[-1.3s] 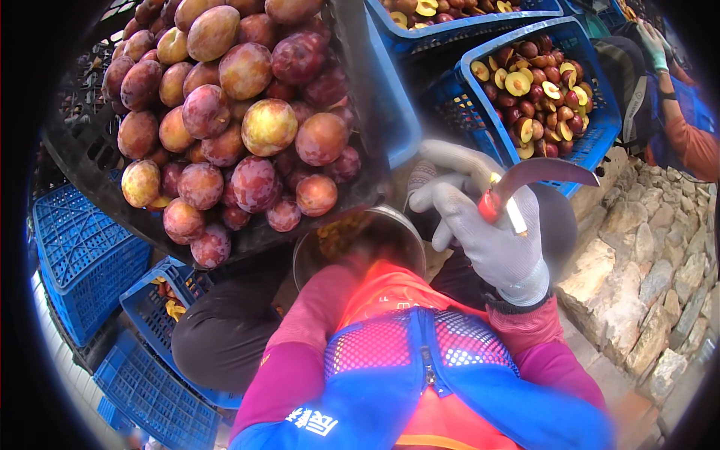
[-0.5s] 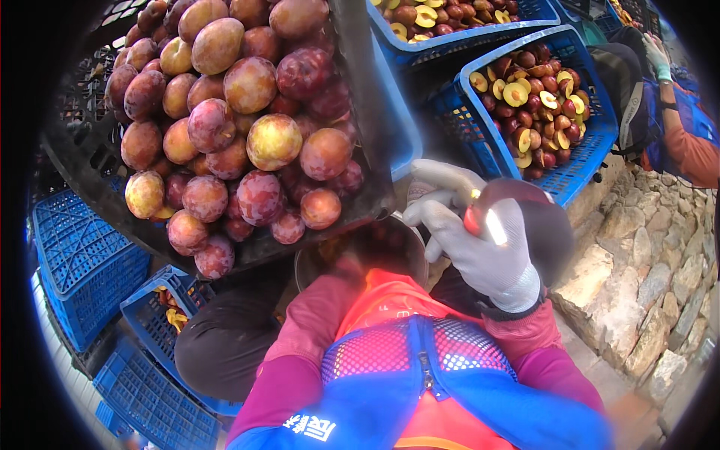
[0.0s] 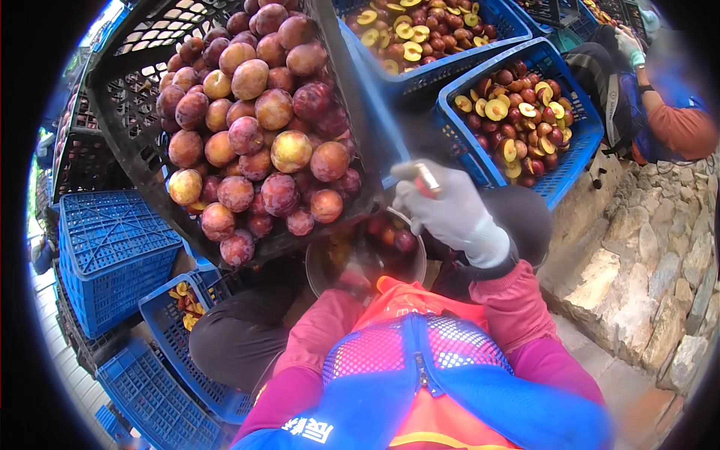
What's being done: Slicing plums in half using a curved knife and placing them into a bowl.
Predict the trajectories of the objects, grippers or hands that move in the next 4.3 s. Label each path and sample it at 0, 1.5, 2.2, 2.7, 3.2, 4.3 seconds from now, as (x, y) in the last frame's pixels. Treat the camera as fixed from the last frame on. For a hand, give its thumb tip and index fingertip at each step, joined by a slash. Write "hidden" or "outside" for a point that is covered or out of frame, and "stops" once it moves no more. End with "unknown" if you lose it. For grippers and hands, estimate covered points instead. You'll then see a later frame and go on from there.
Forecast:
curved knife with red handle: (424, 180) (316, 183) (252, 326) (266, 300) (296, 270) (272, 327)
red-orange plum: hidden (227, 214) (265, 299) (279, 315) (297, 296) (240, 325)
left hand: (365, 226)/(376, 218) (210, 222)/(221, 196) (239, 318)/(255, 280) (283, 334)/(276, 286) (311, 308)/(304, 278) (253, 339)/(226, 308)
right hand: (404, 192)/(398, 179) (331, 220)/(333, 209) (303, 350)/(281, 332) (300, 323)/(288, 291) (316, 291)/(319, 280) (305, 342)/(299, 331)

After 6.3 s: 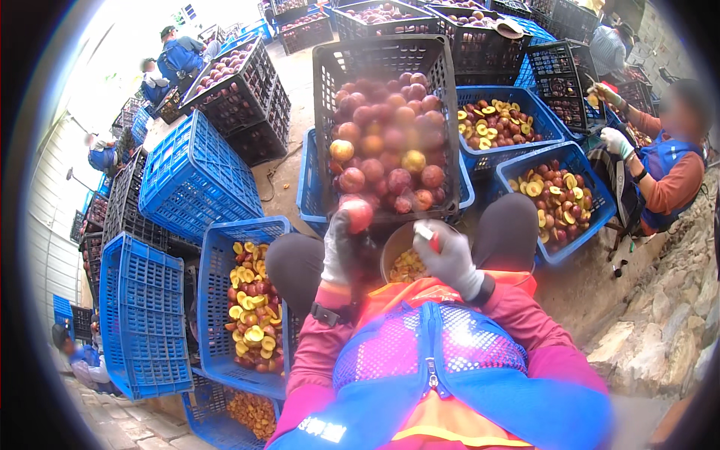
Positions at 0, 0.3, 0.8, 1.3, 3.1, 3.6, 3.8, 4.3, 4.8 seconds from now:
curved knife with red handle: (429, 234) (412, 199) (396, 216) (399, 191) (383, 194) (379, 216) (376, 218) (396, 199) (370, 233)
red-orange plum: (356, 214) (395, 234) (396, 233) (381, 240) hidden hidden hidden hidden hidden
purple-red plum: (350, 206) (350, 206) (350, 206) (350, 206) (360, 220) (370, 236) (368, 234) (336, 214) (349, 222)
left hand: (339, 213)/(360, 206) (388, 221)/(397, 216) (391, 236)/(392, 231) (400, 254)/(396, 234) (348, 220)/(361, 210) (374, 241)/(375, 224) (376, 239)/(375, 223) (346, 228)/(332, 202) (356, 230)/(346, 211)
right hand: (418, 238)/(421, 221) (394, 213)/(393, 218) (384, 229)/(394, 233) (379, 200)/(378, 202) (391, 211)/(381, 207) (386, 225)/(387, 230) (383, 230)/(386, 233) (403, 225)/(403, 216) (382, 252)/(384, 246)

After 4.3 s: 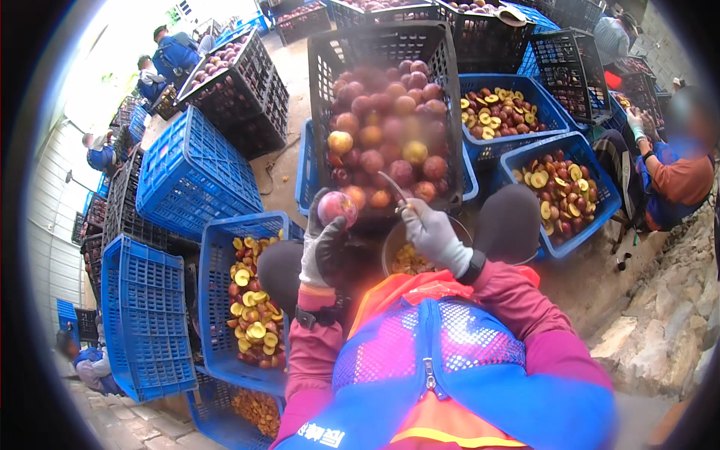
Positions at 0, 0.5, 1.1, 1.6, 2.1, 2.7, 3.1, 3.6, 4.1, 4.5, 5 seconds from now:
curved knife with red handle: (398, 192) (372, 229) (376, 233) (381, 241) (409, 246) (394, 217) (382, 228) (395, 223) (395, 220) (395, 217) (415, 187)
purple-red plum: (336, 209) (351, 217) (357, 217) (364, 226) (342, 216) (385, 233) (383, 238) (379, 225) (373, 223) (377, 221) (369, 228)
left hand: (347, 224)/(332, 197) (357, 226)/(347, 206) (357, 216)/(352, 205) (356, 225)/(372, 225) (327, 211)/(348, 204) (363, 226)/(392, 231) (396, 242)/(401, 240) (388, 232)/(391, 222) (392, 230)/(393, 223) (359, 213)/(385, 217) (400, 239)/(394, 223)
right hand: (406, 220)/(407, 210) (384, 248)/(387, 242) (382, 246)/(391, 244) (386, 251)/(392, 237) (405, 245)/(403, 217) (375, 236)/(388, 231) (381, 236)/(395, 232) (366, 238)/(386, 218) (373, 234)/(390, 212) (366, 226)/(386, 218) (397, 193)/(392, 207)

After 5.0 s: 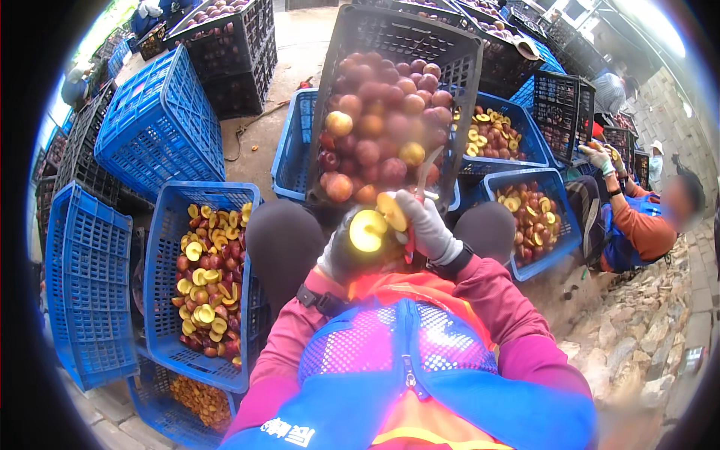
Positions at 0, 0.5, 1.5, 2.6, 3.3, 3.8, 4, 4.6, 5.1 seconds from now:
curved knife with red handle: (420, 191) (387, 148) (379, 185) (358, 202) (362, 217) (364, 224) (365, 226) (369, 230) (364, 223)
purple-red plum: (372, 226) (232, 214) hidden hidden hidden hidden hidden hidden hidden
red plum: hidden hidden (318, 187) (344, 229) (354, 239) (330, 209) (336, 211) (355, 214) (342, 204)
left hand: (400, 243)/(396, 225) (204, 222)/(234, 211) (321, 183)/(326, 170) (332, 231)/(356, 217) (376, 256)/(372, 232) (340, 227)/(336, 190) (343, 228)/(343, 195) (359, 218)/(357, 208) (352, 208)/(336, 195)
right hand: (401, 193)/(388, 206) (375, 152)/(377, 164) (377, 194)/(369, 205) (367, 221)/(364, 202) (374, 236)/(372, 223) (375, 247)/(373, 236) (374, 247)/(375, 238) (364, 246)/(376, 243) (363, 241)/(374, 238)

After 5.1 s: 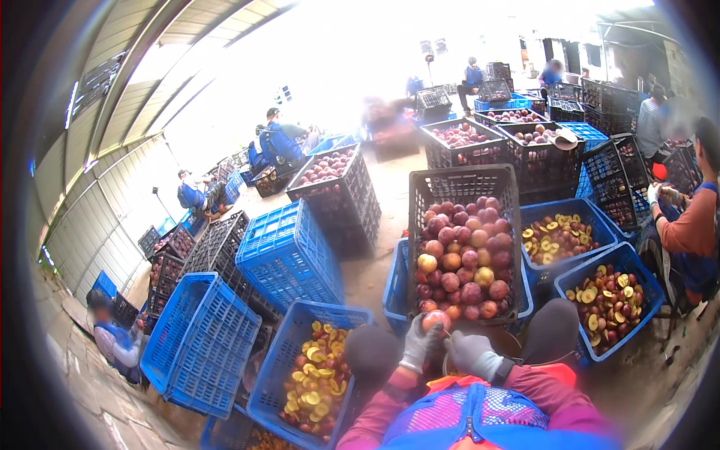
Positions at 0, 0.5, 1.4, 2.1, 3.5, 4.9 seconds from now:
curved knife with red handle: (448, 333) (452, 328) (460, 319) (483, 281) (506, 305) (495, 310)
red plum: (435, 323) (443, 331) (454, 334) (452, 328) (444, 300) (444, 300)
left hand: (438, 322)/(428, 315) (442, 321)/(453, 320) (454, 331)/(459, 330) (453, 347)/(458, 334) (477, 306)/(468, 283) (462, 331)/(456, 316)
right hand: (446, 346)/(457, 344) (459, 351)/(461, 332) (452, 335)/(457, 332) (478, 289)/(464, 305) (510, 322)/(512, 313) (482, 326)/(482, 328)

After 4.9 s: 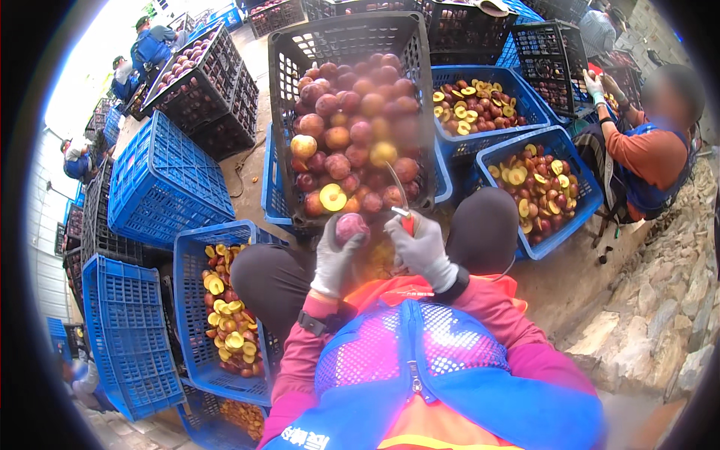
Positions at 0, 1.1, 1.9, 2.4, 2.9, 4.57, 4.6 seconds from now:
curved knife with red handle: (403, 202) (365, 221) (349, 230) (359, 232) (363, 236) (376, 215) (374, 214)
dark red plum: (352, 229) (359, 243) (320, 223) (341, 229) (345, 221) (364, 233) (361, 233)
left hand: (363, 235)/(352, 215) (368, 250)/(368, 232) (303, 232)/(320, 208) (345, 233)/(338, 215) (333, 220)/(350, 220) (337, 226)/(359, 229) (336, 226)/(357, 229)
right hand: (389, 226)/(389, 227) (373, 237)/(375, 240) (365, 249)/(366, 242) (371, 245)/(375, 246) (367, 250)/(376, 245) (357, 242)/(364, 224) (359, 237)/(363, 224)

